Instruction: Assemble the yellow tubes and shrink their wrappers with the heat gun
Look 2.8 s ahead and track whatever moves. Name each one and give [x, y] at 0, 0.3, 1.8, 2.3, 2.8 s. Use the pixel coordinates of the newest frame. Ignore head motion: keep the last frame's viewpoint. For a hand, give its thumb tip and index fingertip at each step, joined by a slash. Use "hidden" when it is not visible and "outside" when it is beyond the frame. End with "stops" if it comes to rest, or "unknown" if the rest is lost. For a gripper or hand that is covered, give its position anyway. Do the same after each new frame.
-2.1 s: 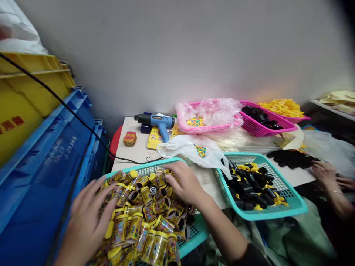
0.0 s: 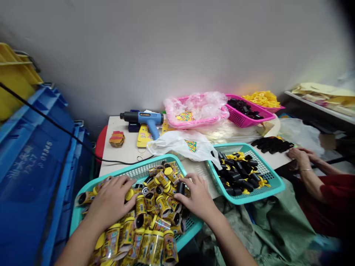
left hand: [134, 192]/[135, 185] [131, 194]/[134, 189] [127, 198]/[132, 194] [127, 198]/[132, 194] [128, 198]/[133, 188]
right hand: [177, 196]/[179, 181] [176, 195]/[177, 183] [143, 182]/[139, 175] [194, 160]/[194, 153] [138, 185]/[135, 181]

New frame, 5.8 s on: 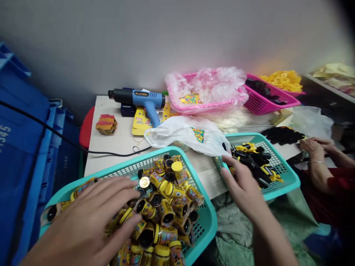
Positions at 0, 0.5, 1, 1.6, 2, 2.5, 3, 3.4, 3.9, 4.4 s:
teal basket of yellow wrapped tubes: [133, 214] [142, 207] [145, 203] [137, 224] stops
left hand: [137, 212]/[142, 193] [151, 187]/[153, 185] [162, 179]/[170, 178] [187, 222]/[187, 214] [176, 233]/[185, 217] [159, 208]/[155, 206] outside/[148, 259] outside/[157, 263] outside outside
right hand: [223, 169]/[222, 157] [190, 171]/[195, 154] [192, 171]/[194, 154] [192, 194]/[183, 186] [195, 197]/[190, 190] [189, 216]/[183, 206] [178, 245]/[165, 246] [156, 242]/[147, 239] [167, 226]/[163, 225] [154, 262]/[153, 247]

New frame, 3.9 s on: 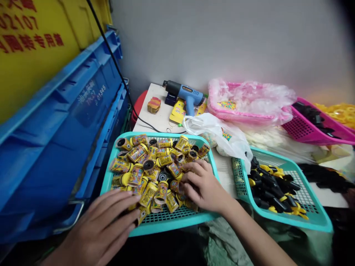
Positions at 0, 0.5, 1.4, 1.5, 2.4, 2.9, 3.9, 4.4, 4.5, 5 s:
black tube with yellow cap: hidden hidden hidden hidden [214, 178] [217, 200] [198, 173] [185, 179] [182, 180] [186, 199]
yellow printed wrapper sleeve: hidden hidden hidden hidden hidden [191, 207] [162, 179] [172, 177] [169, 178] [180, 198]
left hand: [125, 222]/[143, 213] [120, 209]/[131, 187] [161, 199]/[161, 204] [163, 199]/[163, 202] [175, 198]/[177, 200] [174, 201]/[194, 210] [156, 172]/[156, 167] [165, 181]/[165, 167] [168, 183]/[165, 160] [193, 203]/[183, 188]
right hand: [187, 184]/[183, 183] [169, 203]/[169, 196] [183, 176]/[178, 167] [173, 185]/[170, 180] [215, 178]/[209, 169] [218, 182]/[199, 188] [212, 182]/[200, 163] [193, 186]/[185, 172] [193, 187]/[186, 171] [198, 192]/[179, 173]

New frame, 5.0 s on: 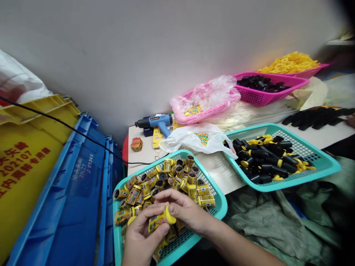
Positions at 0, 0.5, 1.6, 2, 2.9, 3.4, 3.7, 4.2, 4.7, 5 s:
teal basket of yellow wrapped tubes: [166, 203] [166, 203] [170, 205] [169, 205] [165, 205] [163, 205] [165, 208] [164, 207] [160, 208] [161, 207]
black tube with yellow cap: [163, 219] [163, 248] hidden hidden hidden hidden hidden hidden hidden hidden
yellow printed wrapper sleeve: [158, 222] [160, 250] hidden hidden hidden hidden hidden hidden hidden hidden
left hand: [166, 220]/[161, 211] [173, 257]/[169, 239] [118, 222]/[118, 213] [118, 220]/[118, 212] unknown
right hand: [167, 209]/[156, 199] [170, 245]/[156, 224] [166, 227]/[167, 214] [149, 214]/[154, 210] [146, 200]/[147, 193] [232, 149]/[239, 140] [148, 195]/[144, 187] [142, 206]/[148, 201] [147, 196]/[150, 194] [148, 197]/[148, 186]

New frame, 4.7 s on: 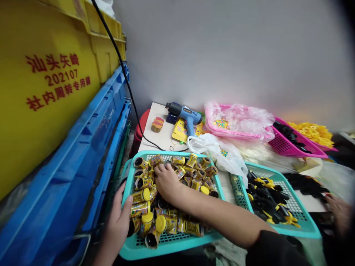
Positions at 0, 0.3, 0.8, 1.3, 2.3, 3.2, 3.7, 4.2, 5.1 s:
teal basket of yellow wrapped tubes: [172, 201] [173, 200] [177, 203] [182, 200] [175, 203] [174, 202] [177, 203] stops
left hand: [130, 194]/[127, 182] [131, 193]/[127, 182] [137, 182]/[131, 165] [178, 195]/[175, 174] [129, 201]/[125, 189] [130, 200]/[126, 187] [131, 200]/[125, 187] [150, 208]/[155, 195] [148, 187]/[151, 184]
right hand: [158, 182]/[159, 180] [175, 188]/[176, 176] [249, 181]/[247, 175] [208, 175]/[205, 166] [145, 198]/[152, 190] [149, 188]/[151, 180] [141, 187]/[149, 178] unknown

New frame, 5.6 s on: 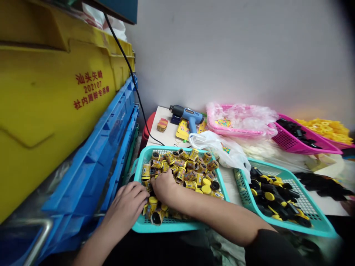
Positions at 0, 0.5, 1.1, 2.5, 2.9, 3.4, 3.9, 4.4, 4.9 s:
left hand: [145, 199]/[149, 200] [145, 195]/[149, 191] [153, 185]/[154, 176] [156, 184]/[159, 179] [156, 213]/[157, 212] [169, 204]/[170, 204] [165, 186]/[168, 177] [186, 213]/[184, 214] [207, 219]/[209, 214]
right hand: [156, 189]/[155, 184] [159, 181]/[154, 173] unknown

